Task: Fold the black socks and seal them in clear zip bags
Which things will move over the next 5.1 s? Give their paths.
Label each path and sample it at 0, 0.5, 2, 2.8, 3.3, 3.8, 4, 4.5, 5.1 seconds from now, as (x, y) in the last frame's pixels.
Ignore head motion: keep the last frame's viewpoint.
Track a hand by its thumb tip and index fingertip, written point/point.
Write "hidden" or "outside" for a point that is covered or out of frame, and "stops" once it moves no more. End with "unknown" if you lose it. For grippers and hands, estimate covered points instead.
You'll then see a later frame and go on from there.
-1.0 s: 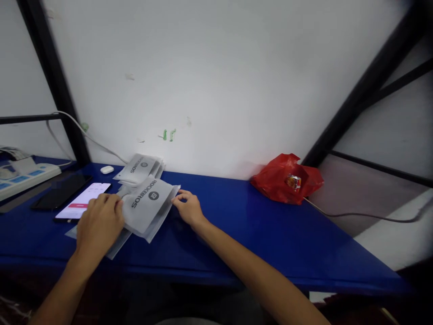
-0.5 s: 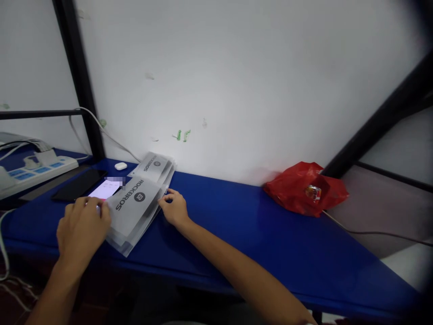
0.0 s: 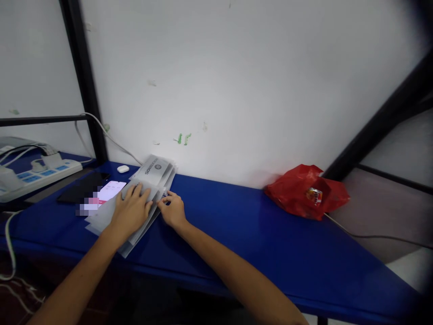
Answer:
left hand: (150, 201)/(149, 190) (152, 203)/(146, 189) (207, 217)/(204, 208) (202, 209)/(201, 208) (201, 210)/(199, 208) (201, 210)/(199, 208) (200, 210)/(199, 208) stops
right hand: (159, 201)/(157, 204) (188, 203)/(187, 194) (249, 219)/(245, 213) (238, 214)/(234, 207) stops

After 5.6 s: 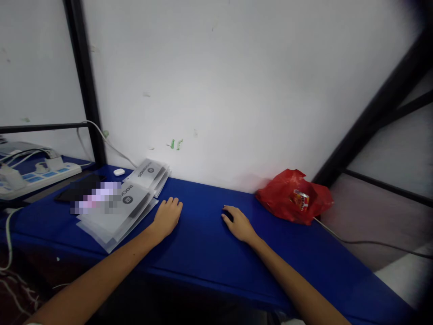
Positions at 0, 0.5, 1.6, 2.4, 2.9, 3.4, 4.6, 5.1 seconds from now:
frosted ROCKBROS zip bag: (123, 209) (123, 209) (122, 207) (124, 207) (196, 211) (200, 212) (196, 207) (196, 203)
left hand: (179, 210)/(181, 210) (130, 194)/(128, 191) (96, 207)/(99, 209) (96, 206)/(99, 207) (178, 195)/(179, 199) (203, 231)/(205, 213) (189, 212)/(194, 215) (220, 217)/(218, 214)
right hand: (223, 214)/(221, 209) (192, 206)/(190, 203) (153, 195)/(154, 195) (159, 189)/(157, 192) (224, 211)/(223, 216) (221, 226)/(221, 219) (224, 222)/(219, 222) (223, 216)/(218, 217)

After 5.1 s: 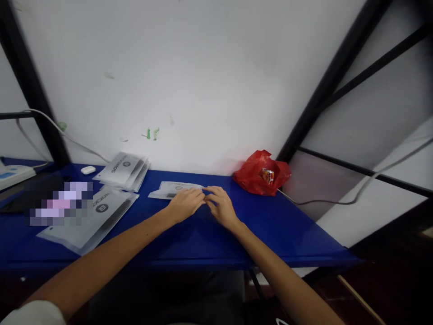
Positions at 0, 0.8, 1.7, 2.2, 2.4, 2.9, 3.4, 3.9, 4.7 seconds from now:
frosted ROCKBROS zip bag: (179, 191) (183, 189) (177, 204) (178, 206) (178, 207) (181, 214) (180, 214) (163, 211) (138, 195)
left hand: (203, 201)/(201, 199) (165, 197)/(164, 200) (172, 191)/(171, 192) (165, 189)/(165, 183) (164, 189)/(165, 184) (161, 191)/(163, 193) (160, 193)/(162, 196) (144, 184)/(148, 187) (165, 197)/(168, 191)
right hand: (206, 200)/(201, 202) (212, 192)/(208, 194) (188, 196)/(191, 196) (186, 204)/(186, 196) stops

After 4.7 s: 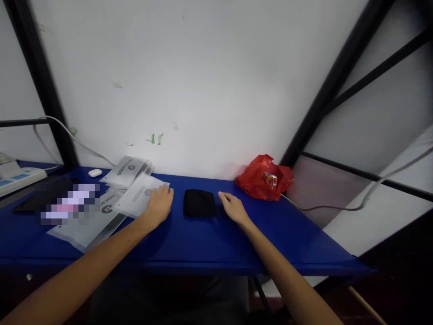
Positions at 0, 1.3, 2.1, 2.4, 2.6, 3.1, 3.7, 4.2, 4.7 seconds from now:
black socks: (200, 203) (200, 203) (199, 206) (196, 210) (190, 213) (188, 211) (197, 207) (194, 204) (198, 197)
left hand: (168, 199)/(171, 194) (183, 199)/(189, 193) (211, 211)/(210, 211) (181, 186)/(179, 184) (176, 199)/(172, 195) (172, 197)/(172, 197) (174, 206)/(176, 205) (171, 195)/(170, 195) (172, 186)/(171, 188)
right hand: (218, 194)/(215, 196) (219, 204)/(221, 198) (219, 205)/(221, 198) (219, 204)/(220, 199) (220, 200)/(219, 197) (197, 222)/(198, 216) (220, 206)/(219, 202) (217, 198)/(215, 197) (230, 195)/(226, 194)

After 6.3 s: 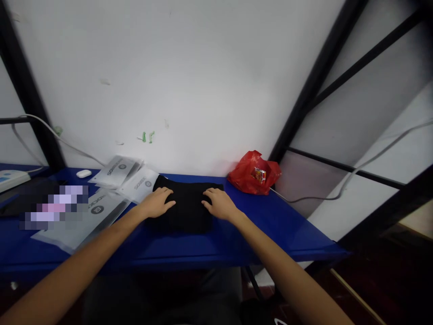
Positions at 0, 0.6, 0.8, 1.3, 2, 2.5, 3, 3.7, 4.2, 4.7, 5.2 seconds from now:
left hand: (174, 201)/(172, 195) (172, 201)/(170, 196) (171, 197)/(170, 191) (167, 199)/(164, 192) (165, 198)/(164, 194) (164, 197)/(164, 195) (163, 197)/(164, 194) (155, 226)/(160, 225) (153, 220)/(157, 222) (155, 196)/(157, 194) (162, 208)/(166, 202)
right hand: (204, 202)/(204, 198) (225, 197)/(225, 195) (219, 194)/(217, 189) (197, 205)/(196, 198) (197, 206)/(196, 198) (198, 205)/(197, 198) (200, 205)/(198, 199) (210, 227)/(206, 224) (212, 224)/(210, 226) (204, 198)/(205, 200) (206, 205)/(202, 202)

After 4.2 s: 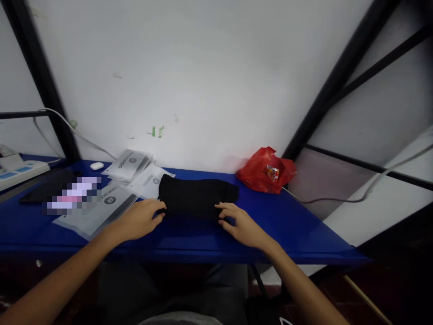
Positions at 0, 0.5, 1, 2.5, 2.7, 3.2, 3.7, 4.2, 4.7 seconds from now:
black socks: (194, 197) (191, 197) (194, 197) (194, 198) (194, 197) (195, 198) (194, 199) (182, 195) (189, 197)
left hand: (163, 213)/(166, 215) (164, 190)/(166, 189) (171, 202)/(175, 196) (173, 196)/(172, 189) (173, 196)/(171, 189) (169, 195)/(166, 189) (164, 198)/(158, 195) (155, 172)/(152, 171) (183, 178)/(177, 181)
right hand: (221, 221)/(219, 222) (213, 194)/(213, 197) (215, 201)/(211, 198) (197, 202)/(197, 191) (207, 200)/(208, 191) (223, 200)/(226, 190) (223, 200)/(225, 191) (226, 196)/(228, 191) (227, 197)/(228, 191)

